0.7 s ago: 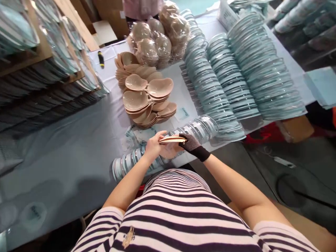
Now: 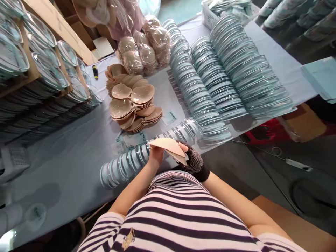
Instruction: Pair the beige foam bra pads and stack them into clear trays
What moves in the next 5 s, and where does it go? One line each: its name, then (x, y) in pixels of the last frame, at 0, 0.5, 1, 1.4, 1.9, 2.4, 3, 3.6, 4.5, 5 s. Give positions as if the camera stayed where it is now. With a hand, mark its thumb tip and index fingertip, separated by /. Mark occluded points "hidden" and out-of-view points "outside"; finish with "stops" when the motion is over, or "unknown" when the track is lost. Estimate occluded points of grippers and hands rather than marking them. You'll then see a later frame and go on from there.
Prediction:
folded pair of beige bra pads: (171, 149) (215, 142) (214, 144) (214, 143) (207, 144) (205, 144) (200, 141) (193, 145) (192, 140) (190, 139)
clear plastic tray: (196, 128) (196, 128) (194, 129) (193, 130) (192, 132) (194, 135) (194, 136) (192, 140) (192, 138) (190, 137)
left hand: (164, 140)/(164, 140) (190, 140)/(192, 138) (193, 138)/(197, 132) (191, 139)/(194, 134) (190, 138)/(191, 134) (190, 141)/(193, 136) (194, 143)/(192, 135) (187, 141)/(190, 135) (190, 143)/(190, 133) (190, 142)/(188, 131)
right hand: (176, 158)/(175, 144) (221, 145)/(220, 142) (223, 150)/(221, 144) (221, 148)/(220, 143) (213, 153)/(213, 144) (207, 151)/(210, 141) (204, 149)/(204, 140) (196, 150)/(195, 143) (196, 146)/(194, 141) (195, 148)/(193, 141)

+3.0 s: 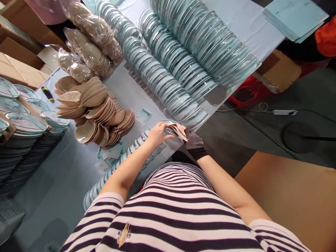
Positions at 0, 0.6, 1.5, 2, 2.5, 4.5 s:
folded pair of beige bra pads: (177, 131) (173, 136) (171, 132) (169, 131) (167, 129) hidden
left hand: (172, 135)/(168, 128) (165, 136)/(166, 128) (167, 136)/(165, 126) (167, 136)/(163, 124) (169, 136)/(164, 124) (166, 134)/(163, 127)
right hand: (183, 138)/(181, 128) (177, 140)/(175, 133) (176, 136)/(175, 131) (177, 138)/(174, 131) (170, 133)/(170, 130) (163, 133)/(159, 125)

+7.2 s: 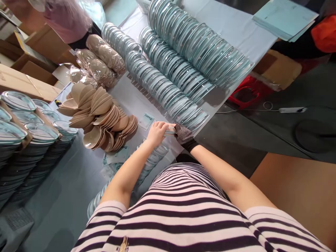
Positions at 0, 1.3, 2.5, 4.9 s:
clear plastic tray: (169, 130) (174, 124) stops
left hand: (163, 134)/(167, 127) (130, 167)/(123, 161) (119, 162)/(119, 156) (102, 145)/(107, 139)
right hand: (176, 132)/(171, 125) (157, 137)/(151, 129) (138, 136)/(138, 135) unknown

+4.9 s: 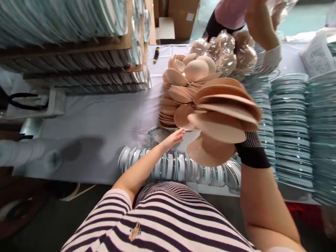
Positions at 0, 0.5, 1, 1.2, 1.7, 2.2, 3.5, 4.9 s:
stack of beige bra pads: hidden (174, 148) (176, 138) (178, 140) (182, 142) (186, 142) (179, 140) (180, 140)
stack of beige bra pads: (189, 90) (189, 90) (189, 90) (189, 90) (189, 90) (188, 99) (145, 119) (140, 129)
left hand: (183, 134)/(184, 130) (138, 142)/(149, 134) (169, 139)/(170, 127) (174, 146)/(173, 129) (159, 136)/(168, 129) (187, 108)/(189, 109) (139, 116)/(140, 111) (140, 128)/(145, 118)

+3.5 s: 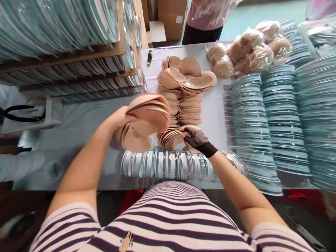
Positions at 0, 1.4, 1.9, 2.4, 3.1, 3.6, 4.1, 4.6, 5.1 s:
stack of beige bra pads: (144, 120) (140, 131) (134, 129) stops
small bunch of beige bra pads: (187, 80) (184, 75) (163, 106) (136, 146) (137, 139) (136, 140) (137, 142) hidden hidden
stack of beige bra pads: hidden hidden hidden (190, 96) (190, 96) (190, 96) (183, 93) (131, 146) (130, 163)
left hand: (138, 118)/(139, 113) (140, 130)/(144, 120) (167, 149)/(160, 132) (123, 143)/(132, 135) (142, 142)/(146, 139) (149, 147)/(151, 145) (157, 154)/(160, 152) unknown
right hand: (182, 135)/(178, 131) (184, 76)/(187, 79) unknown

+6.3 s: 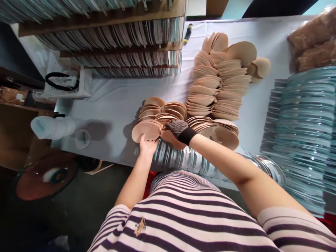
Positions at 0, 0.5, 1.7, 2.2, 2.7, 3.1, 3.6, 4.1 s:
stack of beige bra pads: (213, 132) (213, 132) (213, 131) (229, 108) (222, 129) (221, 131) stops
left hand: (145, 132)/(150, 130) (151, 132)/(157, 131) (215, 140)/(213, 138) (220, 142)/(211, 132) (200, 128)/(194, 124) (198, 129)/(189, 117) (211, 134)/(217, 129) (218, 132)/(218, 135)

